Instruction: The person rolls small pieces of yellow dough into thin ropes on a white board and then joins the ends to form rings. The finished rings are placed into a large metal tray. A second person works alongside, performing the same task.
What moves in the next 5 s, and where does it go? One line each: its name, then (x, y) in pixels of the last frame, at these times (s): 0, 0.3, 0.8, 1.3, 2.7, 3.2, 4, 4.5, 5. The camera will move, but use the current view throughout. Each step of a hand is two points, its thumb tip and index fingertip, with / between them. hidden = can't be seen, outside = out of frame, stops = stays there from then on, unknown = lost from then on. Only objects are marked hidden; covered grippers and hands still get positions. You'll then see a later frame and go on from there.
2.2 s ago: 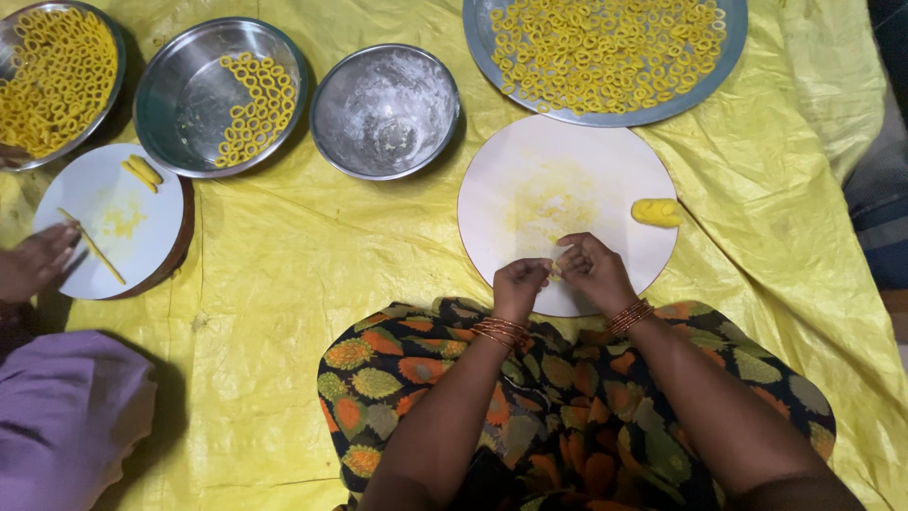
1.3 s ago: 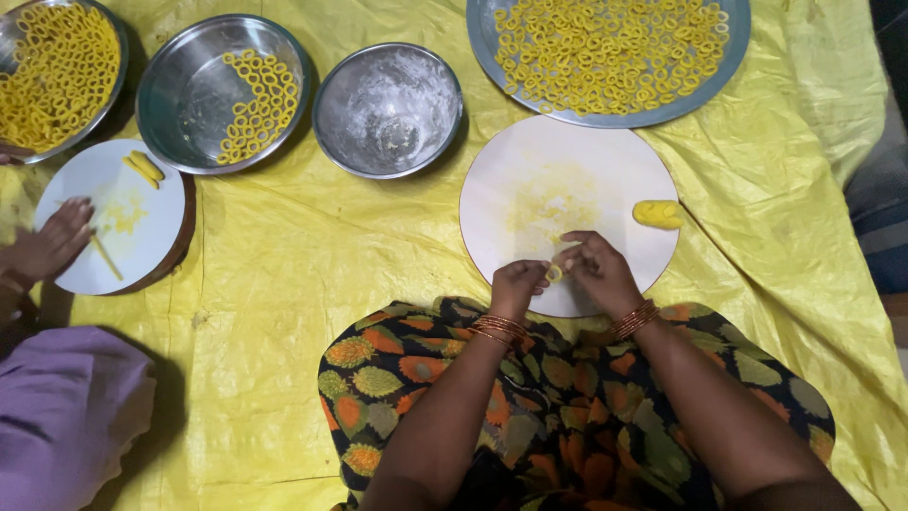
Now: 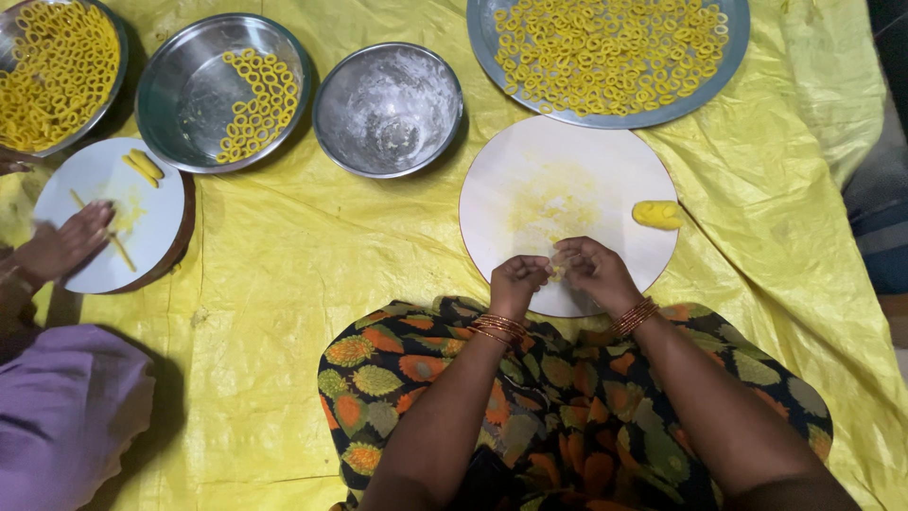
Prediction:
right hand: (568, 276)/(559, 250) (567, 275)/(558, 250) (566, 275)/(556, 251) (566, 275)/(556, 259) (563, 271)/(559, 263) (568, 262)/(564, 252) (572, 266)/(563, 252) (568, 264)/(560, 254) (571, 257)/(564, 254)

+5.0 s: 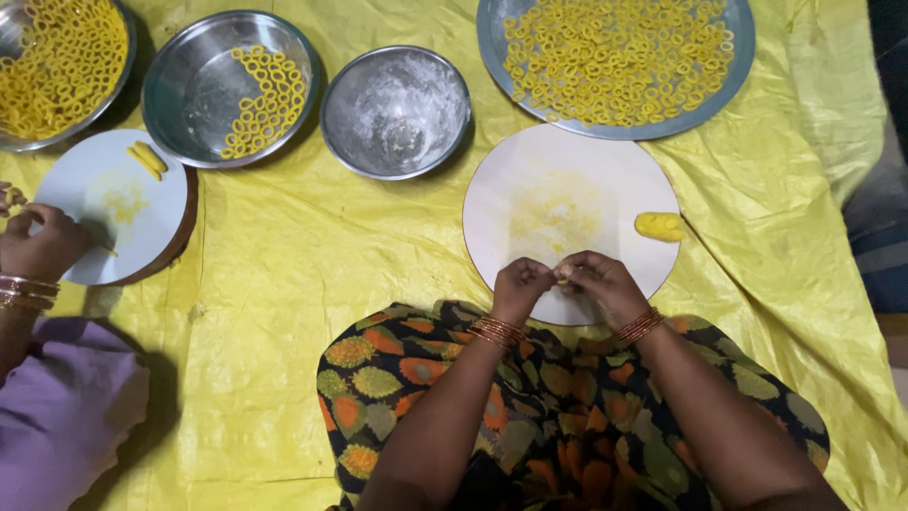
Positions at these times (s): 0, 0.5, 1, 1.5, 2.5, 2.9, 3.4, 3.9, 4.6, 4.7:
thick yellow dough log: (658, 226) (658, 226) (658, 226) (658, 226) (658, 226) (676, 232) (660, 230) (609, 243) (588, 242) (590, 243)
black keypad mobile phone: hidden hidden hidden hidden (309, 436) (351, 430) (333, 476) (333, 476) hidden hidden
left hand: (552, 274)/(548, 273) (562, 277)/(554, 277) (558, 267)/(548, 256) (578, 369)/(567, 358) (291, 433)/(299, 421) (354, 419)/(340, 408) (256, 425)/(262, 402) (93, 244)/(123, 230) (589, 249)/(577, 216) (592, 232)/(565, 192)
right hand: (570, 271)/(563, 267) (572, 259)/(555, 267) (582, 261)/(571, 262) (711, 69)/(704, 54) (634, 244)/(631, 235) (674, 242)/(668, 229) (660, 238)/(682, 205) (603, 262)/(612, 231) (589, 251)/(592, 233) (581, 252)/(584, 235)

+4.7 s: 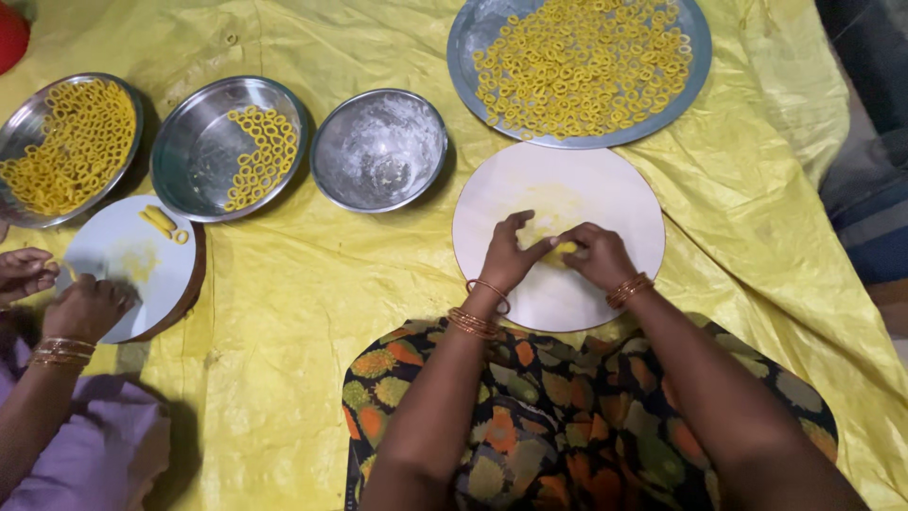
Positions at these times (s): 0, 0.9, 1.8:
thick yellow dough log: (563, 247) (517, 235) (628, 212)
left hand: (559, 236)/(531, 203) (520, 235)/(509, 223) (532, 234)/(524, 220)
right hand: (560, 257)/(561, 242) (591, 228)/(590, 219) (625, 231)/(652, 201)

